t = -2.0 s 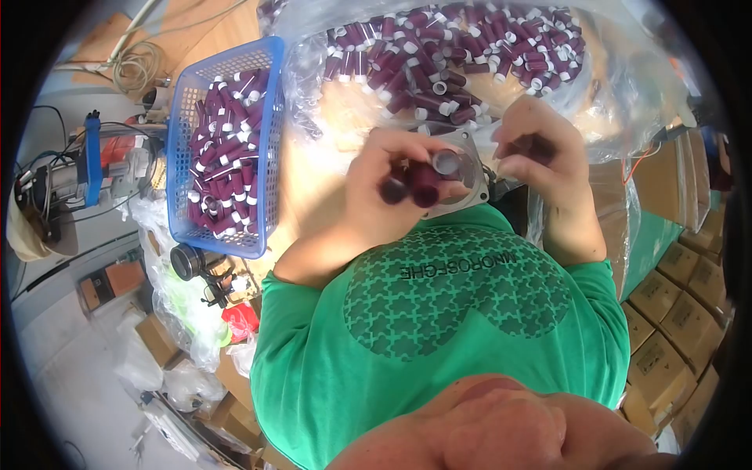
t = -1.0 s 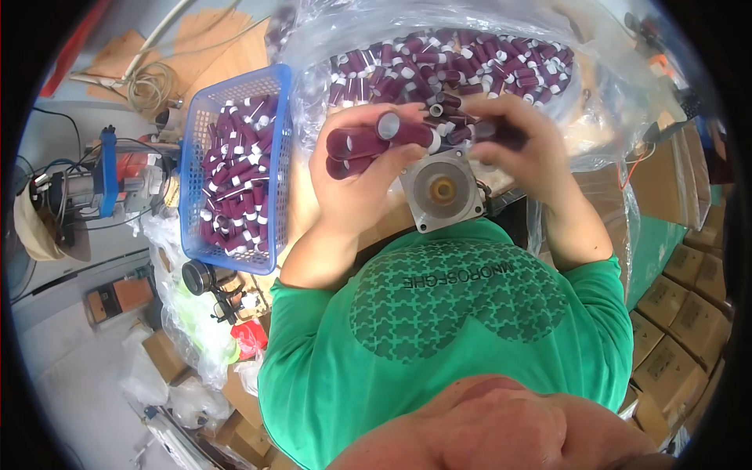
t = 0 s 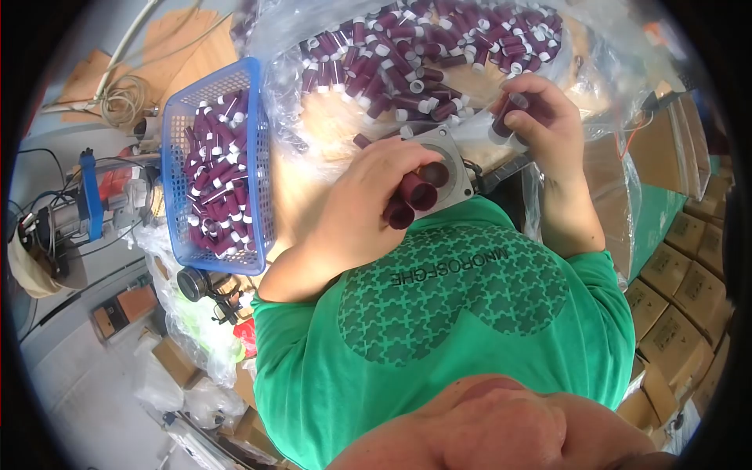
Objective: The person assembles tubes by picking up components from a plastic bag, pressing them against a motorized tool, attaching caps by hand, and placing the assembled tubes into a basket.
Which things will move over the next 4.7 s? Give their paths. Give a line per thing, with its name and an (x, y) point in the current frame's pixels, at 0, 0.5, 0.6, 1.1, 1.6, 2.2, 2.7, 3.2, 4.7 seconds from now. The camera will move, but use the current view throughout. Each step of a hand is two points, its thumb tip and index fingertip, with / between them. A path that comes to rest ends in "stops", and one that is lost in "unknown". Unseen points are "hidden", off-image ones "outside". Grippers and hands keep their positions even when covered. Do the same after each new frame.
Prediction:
bunch of purple tubes: (512, 114) (588, 341) (582, 335) (496, 264) (501, 305) (460, 154) (451, 150) hidden hidden
bunch of purple tubes: hidden hidden hidden hidden hidden hidden (383, 168) (416, 176) (381, 187)
left hand: (408, 191)/(428, 157) (233, 144)/(159, 146) (270, 150)/(240, 125) (465, 297)/(489, 304) (461, 318)/(484, 316) (368, 121)/(329, 112) (391, 176)/(385, 140) (437, 180)/(425, 157) (410, 192)/(398, 151)
right hand: (504, 117)/(504, 83) (589, 380)/(575, 376) (578, 377)/(566, 364) (527, 299)/(496, 255) (518, 321)/(479, 314) (440, 183)/(453, 136) (439, 168)/(431, 133) (507, 89)/(502, 70) (444, 175)/(428, 149)

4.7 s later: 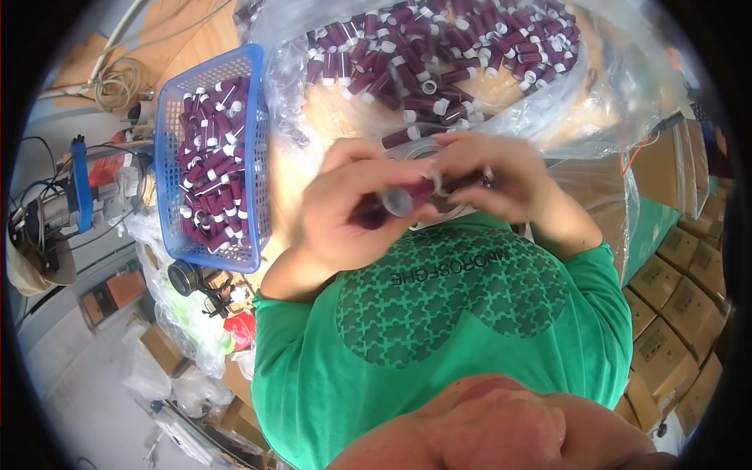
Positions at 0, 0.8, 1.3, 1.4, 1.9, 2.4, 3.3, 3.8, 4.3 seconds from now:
bunch of purple tubes: (394, 202) (333, 157) (356, 179) (377, 198) (461, 314) (419, 204) (380, 83) (426, 202) hidden
bunch of purple tubes: (470, 180) (459, 191) (461, 186) (542, 157) hidden hidden hidden hidden hidden
bunch of purple tubes: hidden hidden hidden hidden hidden (476, 67) (465, 197) (479, 62) (452, 197)
left hand: (423, 208)/(416, 166) (368, 166)/(332, 134) (382, 194)/(353, 140) (400, 215)/(394, 160) (471, 306)/(491, 300) (446, 220)/(449, 173) (400, 89)/(386, 66) (439, 210)/(440, 171) (235, 122)/(200, 112)
right hand: (458, 190)/(447, 165) (446, 206)/(449, 166) (447, 202)/(432, 174) (519, 186)/(514, 135) (500, 292)/(475, 271) (476, 79)/(472, 58) (450, 203)/(440, 186) (470, 72)/(468, 53) (447, 209)/(425, 184)

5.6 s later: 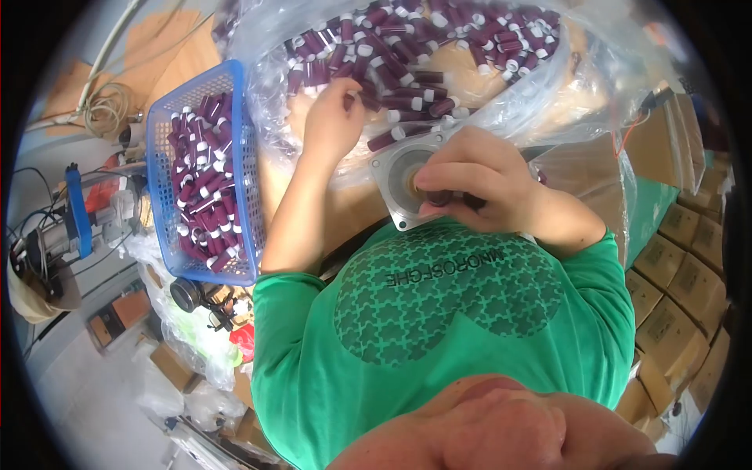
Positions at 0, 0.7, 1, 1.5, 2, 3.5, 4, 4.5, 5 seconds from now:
bunch of purple tubes: (452, 197) (544, 121) hidden hidden hidden hidden hidden hidden hidden
bunch of purple tubes: (357, 100) (408, 192) (412, 194) hidden hidden hidden hidden hidden hidden
bunch of purple tubes: hidden hidden hidden hidden hidden (426, 191) (354, 150) (314, 171) (314, 197)
bunch of purple tubes: hidden hidden hidden hidden hidden (487, 69) (446, 70) (420, 196) (431, 195)
left hand: (360, 101)/(357, 90) (419, 197)/(422, 170) (427, 193)/(435, 175) (253, 102)/(220, 84) (390, 47)/(366, 25) (426, 197)/(428, 171) (347, 153)/(346, 142) (344, 174)/(329, 140) (354, 199)/(332, 156)
right hand: (430, 204)/(423, 181) (518, 133)/(534, 90) (567, 151)/(574, 109) (430, 107)/(431, 94) (461, 90)/(456, 68) (473, 69)/(470, 61) (451, 76)/(442, 57) (432, 211)/(432, 190) (422, 219)/(415, 186)

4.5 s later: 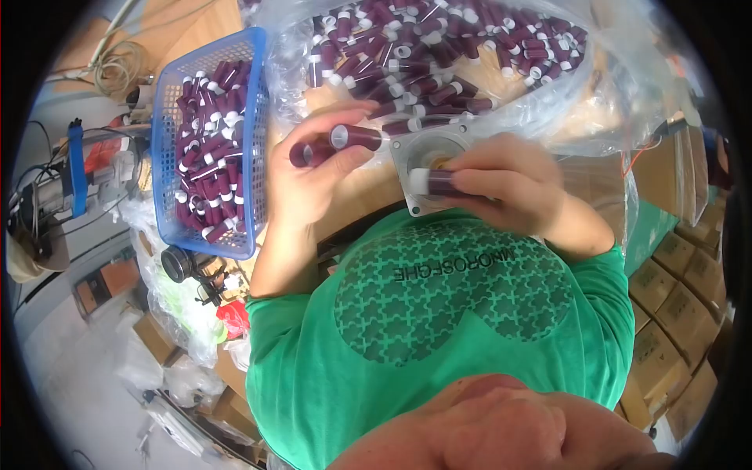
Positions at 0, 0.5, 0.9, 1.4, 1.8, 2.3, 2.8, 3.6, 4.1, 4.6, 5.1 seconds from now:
bunch of purple tubes: (335, 143) (336, 168) (406, 188) (423, 180) hidden hidden hidden hidden hidden hidden hidden
bunch of purple tubes: (444, 182) (456, 182) (492, 144) (526, 118) (499, 202) (480, 206) (465, 182) (513, 69) (476, 184) (585, 192) hidden
bunch of purple tubes: hidden hidden hidden hidden hidden hidden (379, 110) (455, 178) (372, 90) (392, 193) (446, 184)
left hand: (365, 150)/(356, 113) (377, 176)/(362, 128) (435, 202)/(443, 161) (449, 185)/(445, 148) (377, 233)/(392, 186) (447, 208)/(447, 171) (384, 119)/(375, 104) (452, 183)/(463, 156) (378, 94)/(363, 81) (420, 214)/(430, 168) (463, 197)/(470, 157)
right hand: (452, 199)/(459, 177) (443, 206)/(442, 171) (479, 170)/(479, 132) (514, 132)/(518, 93) (507, 224)/(485, 175) (451, 236)/(473, 183) (444, 198)/(462, 167) (487, 66)/(488, 54) (447, 191)/(442, 169) (580, 157)/(579, 127) (491, 81)/(495, 70)

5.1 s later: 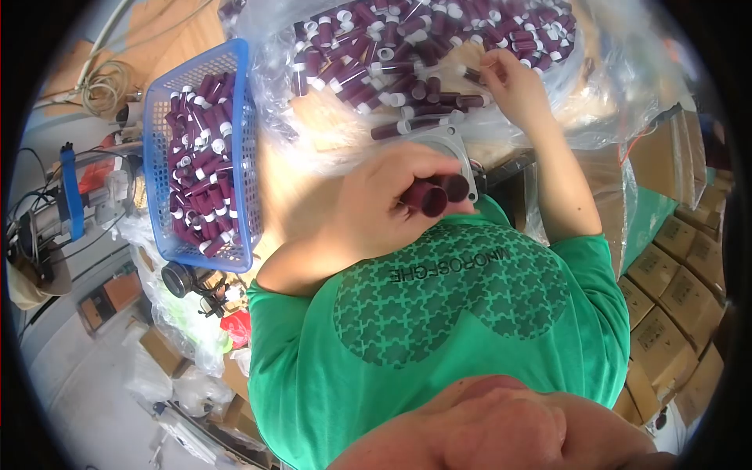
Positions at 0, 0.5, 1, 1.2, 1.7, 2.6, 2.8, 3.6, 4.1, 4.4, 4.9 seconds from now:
bunch of purple tubes: (477, 76) (474, 68) (460, 180) (444, 192) (497, 92) (486, 156) (482, 82) (463, 190) (603, 175) hidden hidden
bunch of purple tubes: hidden hidden (352, 99) (323, 118) (435, 189) (362, 168) (416, 196) (358, 81) (352, 91) (370, 177) (412, 203)
left hand: (453, 203)/(457, 164) (253, 124)/(233, 120) (355, 106)/(349, 95) (324, 123)/(317, 102) (436, 200)/(452, 172) (401, 177)/(395, 138) (439, 205)/(445, 165) (372, 85)/(356, 75) (363, 95)/(351, 81) (408, 180)/(379, 155) (440, 203)/(417, 175)
right hand: (479, 77)/(483, 65) (472, 75)/(474, 59) (445, 201)/(457, 168) (431, 211)/(436, 176) (485, 92)/(483, 78) (467, 160)/(463, 142) (470, 83)/(452, 68) (445, 205)/(432, 177) (596, 190)/(593, 134) (466, 95)/(463, 77) (496, 123)/(483, 96)

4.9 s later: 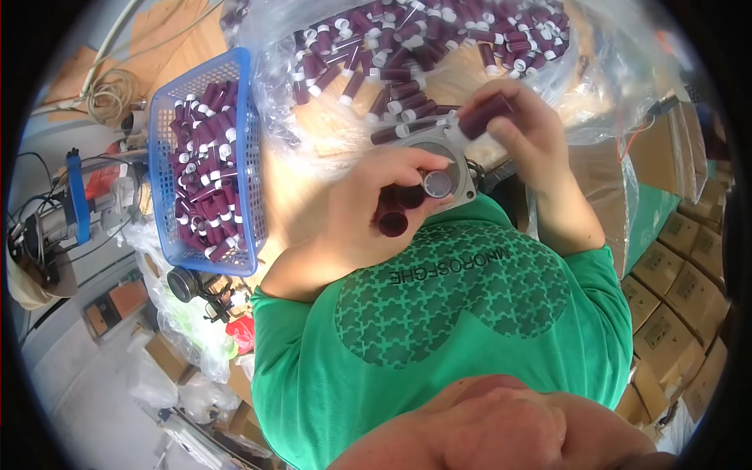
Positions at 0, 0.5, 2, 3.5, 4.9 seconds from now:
bunch of purple tubes: (409, 200) (313, 176) (397, 300) (423, 200) hidden
purple tube with white cap: (482, 117) (439, 186) (483, 230) hidden hidden
left hand: (437, 200)/(413, 173) (344, 178)/(276, 148) (454, 284)/(478, 271) (445, 203)/(448, 170) (308, 98)/(291, 85)
right hand: (488, 120)/(475, 95) (436, 199)/(417, 170) (477, 270)/(462, 242) (486, 64)/(493, 50) (457, 65)/(439, 48)

